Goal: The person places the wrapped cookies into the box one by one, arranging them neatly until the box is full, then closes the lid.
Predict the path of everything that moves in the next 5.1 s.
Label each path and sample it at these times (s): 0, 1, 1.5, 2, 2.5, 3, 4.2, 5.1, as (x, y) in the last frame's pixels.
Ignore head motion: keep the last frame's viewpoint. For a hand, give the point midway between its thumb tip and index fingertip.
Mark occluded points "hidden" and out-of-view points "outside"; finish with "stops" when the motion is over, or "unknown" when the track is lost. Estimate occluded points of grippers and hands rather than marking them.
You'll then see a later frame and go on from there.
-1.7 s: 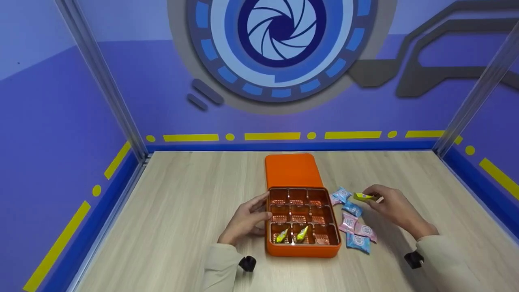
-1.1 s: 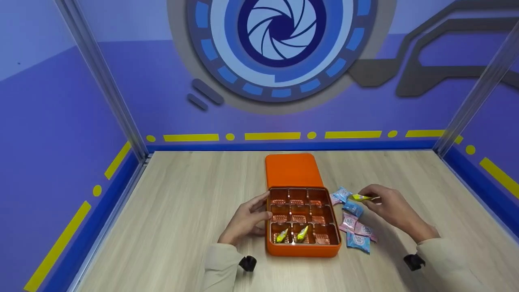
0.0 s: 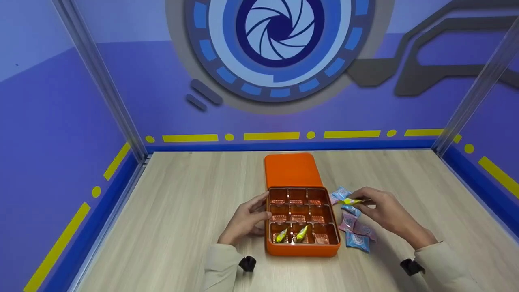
yellow wrapped cookie: (350, 201) (343, 212) (339, 218) (337, 222) (334, 225) (333, 227) (330, 232) (327, 235)
right hand: (354, 207) (346, 218) (343, 222) (339, 227) (338, 230) (335, 230) (333, 235) (330, 237)

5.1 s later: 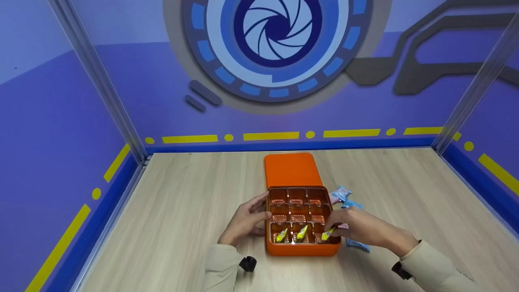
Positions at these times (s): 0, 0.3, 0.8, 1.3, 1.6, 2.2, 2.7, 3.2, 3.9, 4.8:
right hand: (330, 237) (330, 236) (330, 236) (329, 237) (329, 237) (328, 233) (332, 229) (337, 224) (342, 219) (353, 222)

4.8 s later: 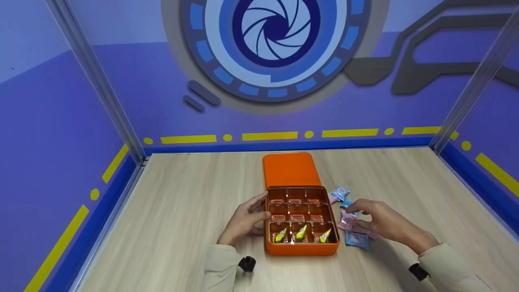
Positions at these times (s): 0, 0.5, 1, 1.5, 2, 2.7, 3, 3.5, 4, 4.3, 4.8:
pink wrapped cookie: (362, 230) (362, 230) (362, 230) (363, 228) (364, 227) (366, 225) (367, 224) (366, 218) (359, 212) (353, 209) (345, 205)
right hand: (352, 221) (354, 224) (358, 229) (360, 234) (361, 232) (361, 229) (363, 228) (364, 223) (362, 217) (355, 214) (347, 211)

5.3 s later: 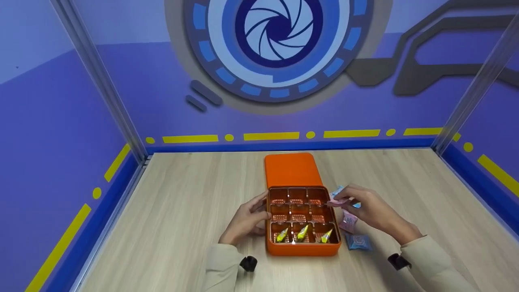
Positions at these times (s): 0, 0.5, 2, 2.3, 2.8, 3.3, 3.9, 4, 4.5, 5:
pink wrapped cookie: (337, 203) (326, 200) (298, 201) (295, 202) (289, 205) (285, 208) (283, 209) (283, 210) (281, 211) (279, 213)
right hand: (341, 207) (328, 205) (301, 204) (297, 205) (292, 208) (289, 210) (286, 211) (286, 211) (285, 214) (284, 215)

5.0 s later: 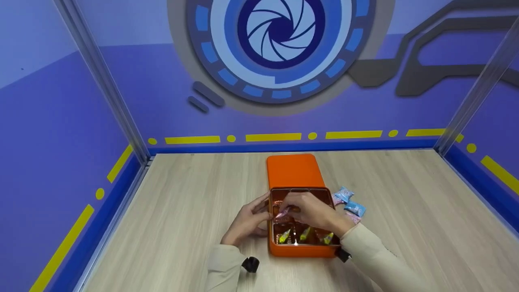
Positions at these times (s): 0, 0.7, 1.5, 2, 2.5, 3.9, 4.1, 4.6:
right hand: (286, 217) (285, 217) (288, 216) (293, 215) (300, 211) (320, 210) (323, 211) (331, 210)

